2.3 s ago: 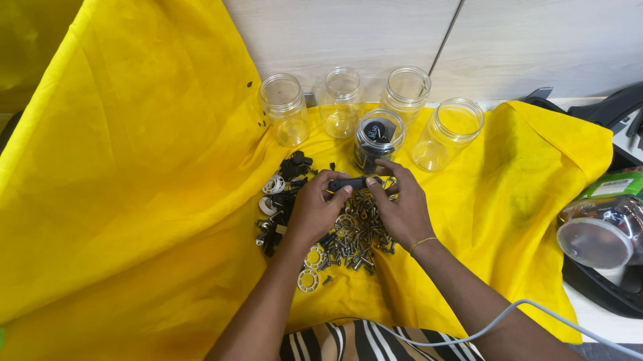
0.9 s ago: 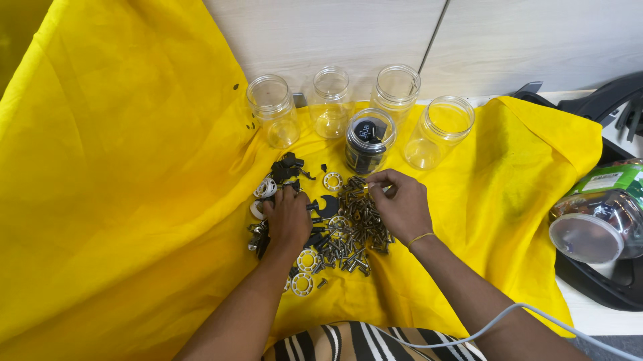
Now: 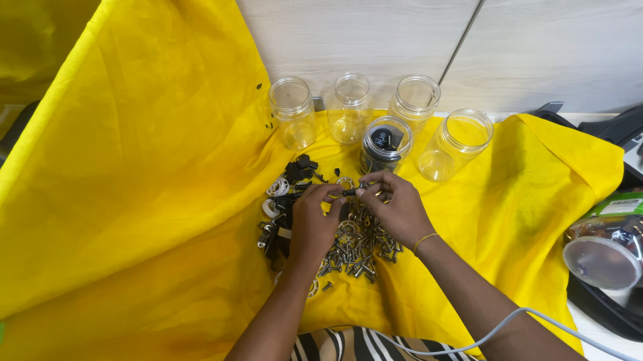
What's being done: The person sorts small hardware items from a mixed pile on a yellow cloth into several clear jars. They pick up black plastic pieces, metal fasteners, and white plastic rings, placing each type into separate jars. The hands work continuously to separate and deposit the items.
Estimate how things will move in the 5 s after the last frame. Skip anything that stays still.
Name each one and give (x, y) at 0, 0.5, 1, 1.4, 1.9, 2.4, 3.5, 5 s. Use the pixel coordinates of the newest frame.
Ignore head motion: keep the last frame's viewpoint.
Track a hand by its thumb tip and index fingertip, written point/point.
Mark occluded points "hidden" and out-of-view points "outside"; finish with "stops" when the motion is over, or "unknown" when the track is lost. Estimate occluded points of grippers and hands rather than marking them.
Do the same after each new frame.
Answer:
small black plastic pin: (349, 192) (408, 130) hidden hidden hidden hidden hidden hidden
flat black crescent piece: (341, 209) (341, 209) (341, 209) (344, 205) (356, 199) (387, 161) (385, 137) (385, 137)
left hand: (343, 199)/(342, 188) (306, 193)/(304, 188) (307, 206)/(307, 199) (340, 212)/(340, 192) (354, 196)/(346, 190) (345, 182)/(348, 180) (294, 215)/(297, 211) (324, 187)/(325, 184)
right hand: (360, 193)/(363, 183) (404, 132)/(416, 122) (397, 167)/(394, 164) (403, 179)/(398, 174) (399, 192)/(393, 177) (392, 170)/(394, 168) (388, 189)/(377, 187) (386, 171)/(385, 177)

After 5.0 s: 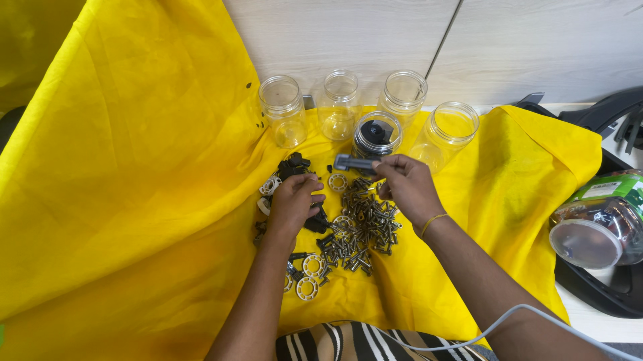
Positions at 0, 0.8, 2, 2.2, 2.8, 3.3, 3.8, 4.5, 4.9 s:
black plastic clip: hidden (313, 212) (370, 130) (370, 130) hidden hidden hidden hidden hidden
black plastic bracket: (286, 168) (286, 168) hidden hidden hidden (333, 161) (367, 127) stops
black angular plastic bracket: (298, 161) (298, 161) (298, 161) (298, 161) (298, 161) (298, 161) (298, 161) (297, 159) (301, 146)
left hand: (315, 181)/(316, 178) (314, 221)/(307, 212) (299, 182)/(291, 175) (298, 183)/(288, 172) (289, 166)/(287, 151) (322, 160)/(323, 158) (299, 163)/(299, 157) (298, 167)/(287, 147) (299, 148)/(295, 135)
right hand: (375, 163)/(374, 170) (378, 186)/(373, 185) (387, 137)/(385, 136) (377, 149)/(373, 149) (356, 177)/(351, 173) (343, 161)/(344, 155) (378, 128)/(389, 127) (349, 151)/(354, 152) (347, 162)/(351, 162)

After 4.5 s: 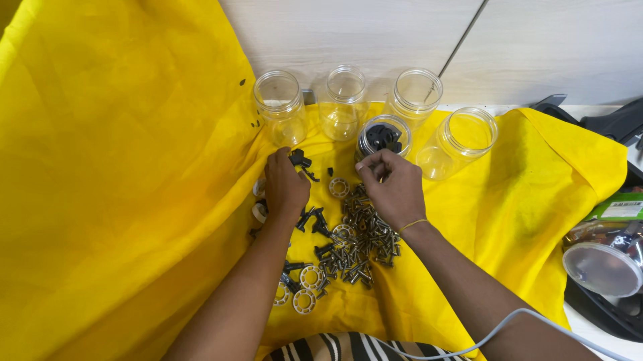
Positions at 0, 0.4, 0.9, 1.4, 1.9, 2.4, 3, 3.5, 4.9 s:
black angular plastic bracket: (298, 158) (304, 146) (365, 168) (392, 133) (390, 132) hidden hidden (397, 134) hidden
black flanged peg: hidden hidden (282, 168) hidden hidden hidden (285, 161) (290, 163) (381, 132)
left hand: (301, 174)/(289, 151) (302, 154)/(298, 140) (324, 173)/(334, 177) (303, 167)/(294, 168) (294, 179)/(287, 166) (289, 182)/(289, 172) (287, 183)/(288, 169) (282, 171)/(285, 161) (318, 184)/(316, 174)
right hand: (360, 166)/(365, 167) (357, 178)/(361, 176) (374, 183)/(378, 172) (395, 134)/(402, 127) (399, 137)/(397, 124) (388, 132)/(389, 121) (379, 132)/(387, 138) (398, 155)/(395, 152) (381, 138)/(385, 134)

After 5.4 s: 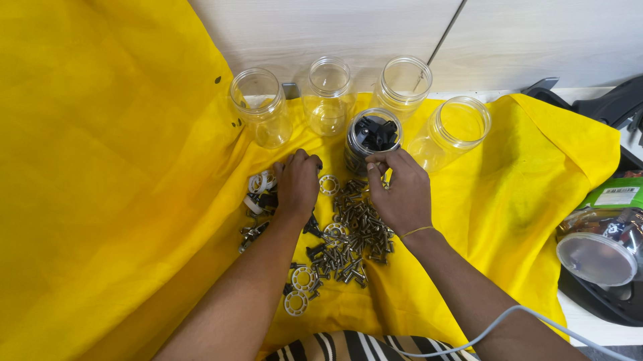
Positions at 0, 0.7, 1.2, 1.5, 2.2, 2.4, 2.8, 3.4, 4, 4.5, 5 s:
tiny black plastic cap: (318, 163) (371, 127) hidden hidden hidden hidden hidden hidden hidden hidden hidden
flat black plastic strip: hidden hidden hidden hidden hidden hidden (274, 269) (336, 252) (403, 144) (375, 129) (377, 129)
left hand: (312, 172)/(318, 165) (336, 159)/(330, 136) (233, 207)/(232, 200) (269, 238)/(258, 228) (269, 255)/(271, 245) (285, 277)/(268, 268) (287, 268)/(267, 251) (308, 233)/(317, 222) (298, 181)/(292, 171) (291, 171)/(287, 162) (285, 178)/(282, 170)
right hand: (370, 165)/(371, 159) (380, 137)/(381, 127) (383, 170)/(381, 163) (363, 211)/(359, 202) (360, 251)/(350, 246) (359, 256)/(349, 249) (359, 261)/(352, 255) (350, 248)/(347, 232) (397, 141)/(410, 138) (379, 136)/(382, 131) (389, 140)/(388, 137)

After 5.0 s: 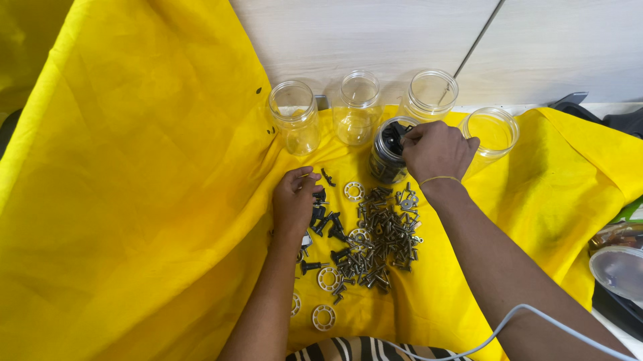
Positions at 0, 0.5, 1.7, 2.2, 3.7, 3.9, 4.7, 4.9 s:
black plastic peg: hidden (312, 189) (389, 135) hidden hidden hidden hidden hidden
black plastic peg: hidden hidden hidden hidden (350, 167) (378, 142) hidden hidden
left hand: (314, 177)/(310, 171) (306, 196)/(306, 182) (344, 173)/(341, 148) (333, 171)/(325, 148) (347, 169)/(343, 158) (350, 164)/(346, 146) (340, 165)/(334, 153) (341, 164)/(336, 152)
right hand: (412, 143)/(411, 141) (372, 166)/(372, 161) (393, 142)/(401, 132) (384, 133)/(390, 132) (360, 170)/(360, 157) (389, 149)/(391, 137) (391, 137)/(395, 135) (387, 143)/(387, 137)

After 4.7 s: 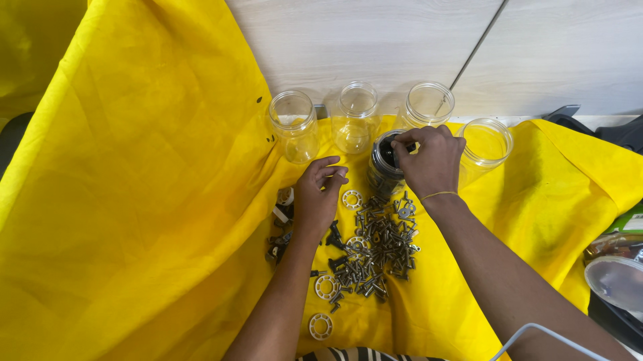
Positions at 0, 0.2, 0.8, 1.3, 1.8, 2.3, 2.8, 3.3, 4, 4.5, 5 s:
white plastic ring: hidden hidden hidden (296, 190) (301, 176) stops
thick white plastic ring: hidden hidden hidden hidden hidden hidden hidden (276, 213) (284, 206) (288, 202) (339, 211)
left hand: (343, 174)/(338, 161) (345, 173)/(339, 160) (318, 180)/(314, 171) (290, 207)/(292, 203) (300, 200)/(299, 191) (300, 203)/(305, 197) (307, 208)/(304, 200) (355, 181)/(347, 163) (287, 203)/(284, 194) (296, 211)/(280, 200) (298, 211)/(293, 193)
right hand: (395, 146)/(398, 144) (390, 152)/(390, 146) (387, 151)/(386, 156) (385, 177)/(377, 174) (381, 181)/(374, 176) (369, 191)/(362, 186) (366, 193)/(359, 186) (364, 174)/(366, 155) (391, 153)/(396, 151) (400, 160)/(402, 161) (390, 167)/(393, 168)

